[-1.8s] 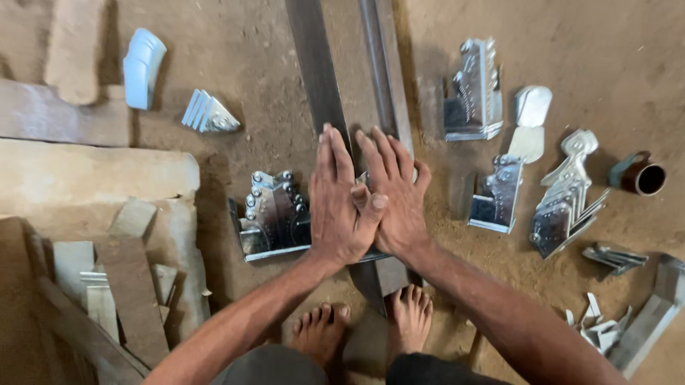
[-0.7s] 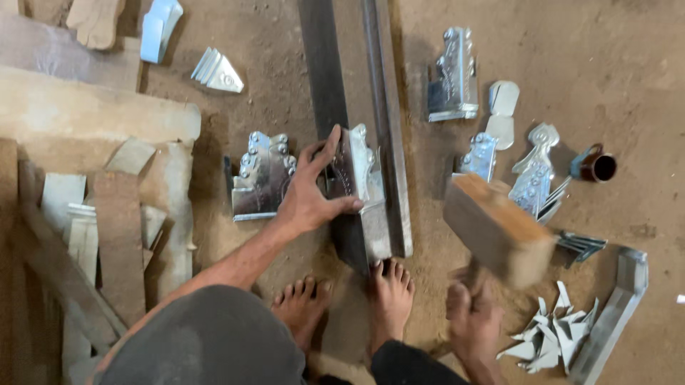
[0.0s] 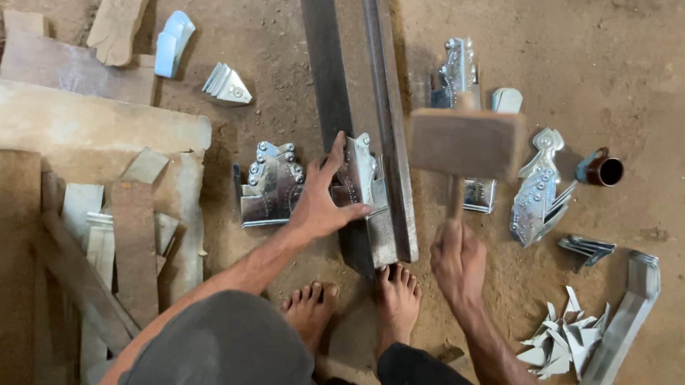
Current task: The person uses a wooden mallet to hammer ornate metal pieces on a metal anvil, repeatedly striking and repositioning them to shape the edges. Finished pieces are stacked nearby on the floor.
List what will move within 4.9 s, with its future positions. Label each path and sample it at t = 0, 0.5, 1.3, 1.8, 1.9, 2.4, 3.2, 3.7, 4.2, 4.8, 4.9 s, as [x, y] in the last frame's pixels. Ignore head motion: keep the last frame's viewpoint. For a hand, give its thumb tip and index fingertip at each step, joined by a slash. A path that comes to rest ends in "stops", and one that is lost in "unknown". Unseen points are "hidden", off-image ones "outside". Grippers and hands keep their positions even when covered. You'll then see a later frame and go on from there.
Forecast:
wooden mallet: [467, 145] [484, 211] [467, 216] [467, 285] [467, 285] [467, 285] [467, 285] [467, 285] [467, 285] hidden hidden
ornate embossed metal piece: [361, 178] [364, 190] [363, 187] [355, 172] [359, 176] [462, 83] stops
ornate embossed metal piece: [272, 186] [272, 186] [272, 186] [285, 188] [285, 188] [307, 188] [356, 178] [357, 178] [357, 177] [362, 172] [364, 171]
left hand: [375, 211]/[343, 132] [361, 184]/[414, 175] [366, 219]/[347, 149] [275, 217]/[276, 152] [274, 221]/[265, 163] [282, 166]/[277, 157] [349, 200]/[329, 167] [355, 207]/[342, 176] [347, 189]/[299, 138] [379, 138]/[340, 82] [385, 131]/[344, 72]
right hand: [447, 226]/[433, 248] [468, 276]/[450, 292] [441, 292]/[440, 295] [391, 217]/[323, 206] [347, 205]/[324, 193] [441, 115]/[504, 86] [381, 207]/[383, 188] [384, 201]/[388, 188] [348, 149]/[363, 124] [351, 158]/[362, 122] [351, 143]/[359, 108]

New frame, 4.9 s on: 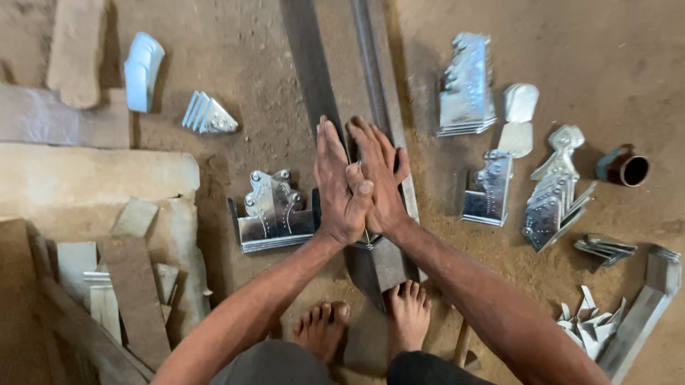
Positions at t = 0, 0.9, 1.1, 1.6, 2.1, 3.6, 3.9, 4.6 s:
wooden mallet: hidden [474, 194] [424, 168] [419, 158] [511, 224] [501, 319] stops
ornate embossed metal piece: [362, 205] [362, 197] [358, 197] [359, 202] [374, 227] [360, 212] [497, 178] [494, 185]
ornate embossed metal piece: [272, 212] [272, 212] [272, 212] [272, 212] [272, 212] [273, 205] [278, 210] [361, 204]
left hand: [382, 166]/[330, 96] [374, 233]/[340, 151] [377, 236]/[341, 148] [382, 234]/[343, 142] [373, 234]/[425, 226] [267, 219]/[264, 164] [267, 211]/[251, 165] [335, 203]/[309, 171]
right hand: [347, 168]/[352, 120] [462, 277]/[449, 286] [438, 251]/[431, 271] [431, 228]/[431, 246] [486, 290]/[471, 309] [356, 230]/[335, 221] [467, 202]/[517, 162] [385, 229]/[385, 205]

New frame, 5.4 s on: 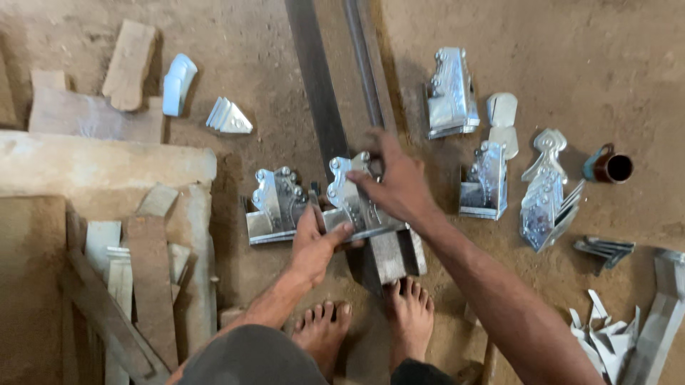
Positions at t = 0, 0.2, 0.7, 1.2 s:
left hand: [352, 221]/[341, 197] [343, 204]/[306, 169] [381, 167]/[335, 114] [351, 178]/[313, 127]
right hand: [351, 178]/[373, 133] [349, 177]/[361, 149] [349, 184]/[363, 146] [447, 241]/[473, 218]

